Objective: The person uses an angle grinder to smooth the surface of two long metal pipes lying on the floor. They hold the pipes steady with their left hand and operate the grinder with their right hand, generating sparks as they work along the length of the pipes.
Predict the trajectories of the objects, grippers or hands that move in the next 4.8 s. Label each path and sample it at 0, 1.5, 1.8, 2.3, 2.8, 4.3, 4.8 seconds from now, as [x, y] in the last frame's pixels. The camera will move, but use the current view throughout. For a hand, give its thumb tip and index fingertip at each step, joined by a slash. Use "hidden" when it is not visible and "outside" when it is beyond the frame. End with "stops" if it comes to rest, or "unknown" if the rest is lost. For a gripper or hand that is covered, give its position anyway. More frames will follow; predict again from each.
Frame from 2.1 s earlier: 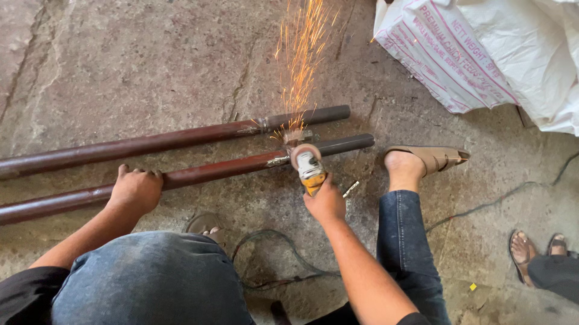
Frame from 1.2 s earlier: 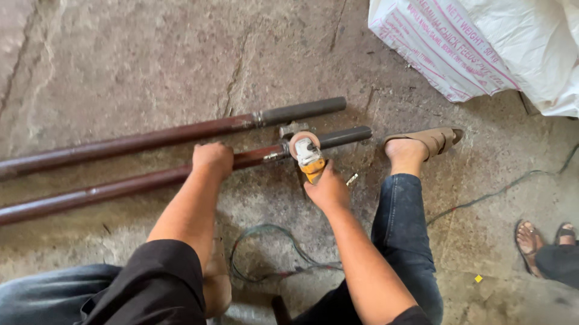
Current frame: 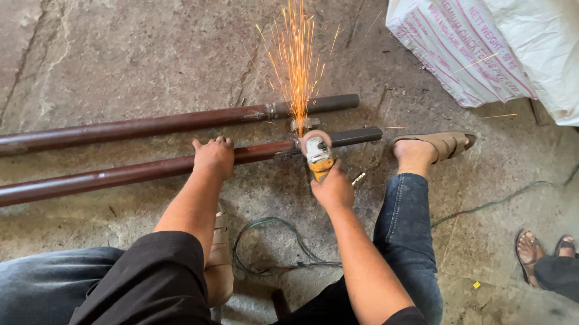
right hand: [313, 181]/[338, 160] [313, 183]/[338, 163] [312, 182]/[339, 162] [319, 179]/[344, 163] [313, 180]/[334, 162] [305, 188]/[326, 173] [312, 187]/[332, 171]

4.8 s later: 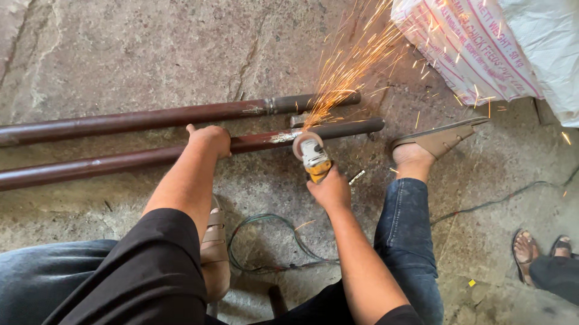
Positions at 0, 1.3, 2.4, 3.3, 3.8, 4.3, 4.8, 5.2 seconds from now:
yellow angle grinder: [313, 156] [310, 155] [317, 147] stops
right hand: [309, 183]/[330, 167] [308, 182]/[329, 163] [311, 173]/[331, 160] [311, 172]/[331, 158] [312, 170]/[333, 158] stops

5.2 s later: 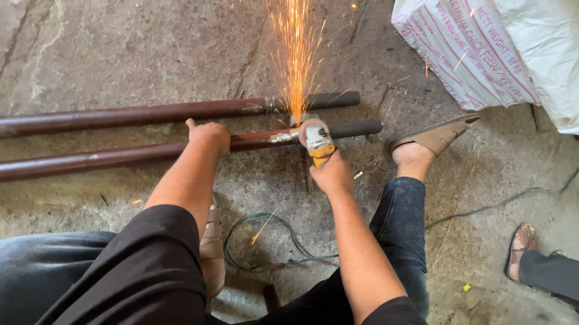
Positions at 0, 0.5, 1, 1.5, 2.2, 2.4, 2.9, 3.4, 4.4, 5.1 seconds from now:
yellow angle grinder: [318, 142] [311, 144] [319, 144] [309, 149] [317, 148] [311, 151] [325, 144] [318, 145] [311, 146] [318, 142]

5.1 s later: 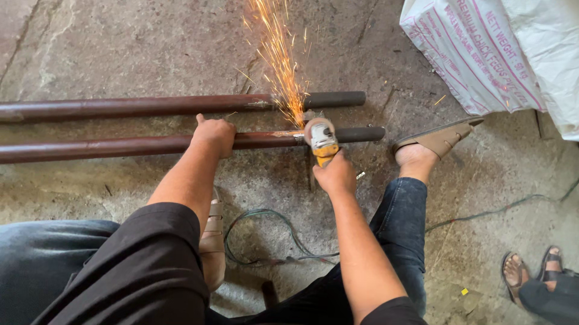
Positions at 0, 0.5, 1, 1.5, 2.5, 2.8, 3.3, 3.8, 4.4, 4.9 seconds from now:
long red-brown metal pipe with grey end: [193, 144] [193, 143] [191, 143] [193, 142] [194, 132] stops
left hand: [222, 147]/[229, 137] [223, 149]/[227, 139] [224, 149]/[228, 136] [226, 146]/[228, 134] [229, 142]/[232, 112] [232, 142]/[232, 113] [234, 139]/[232, 116] [235, 137]/[231, 121] stops

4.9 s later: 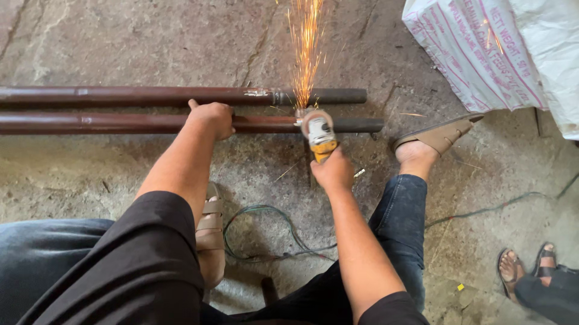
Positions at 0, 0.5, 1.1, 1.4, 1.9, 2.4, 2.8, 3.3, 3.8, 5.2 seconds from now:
long red-brown metal pipe with grey end: [193, 124] [195, 123] [194, 120] [195, 119] [196, 136] stops
left hand: [234, 132]/[229, 116] [234, 130]/[230, 118] [233, 127]/[230, 115] [231, 135]/[232, 113] [228, 147]/[228, 132] [226, 140]/[228, 131] stops

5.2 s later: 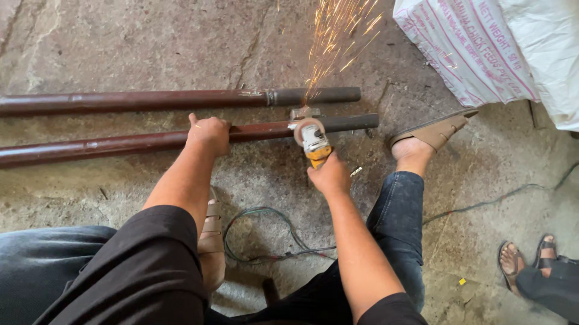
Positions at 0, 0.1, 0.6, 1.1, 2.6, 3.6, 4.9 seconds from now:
left hand: [222, 143]/[226, 131] [222, 139]/[227, 130] [222, 142]/[226, 130] [221, 140]/[226, 131] [224, 147]/[226, 130] [224, 141]/[227, 127] [230, 139]/[228, 116]

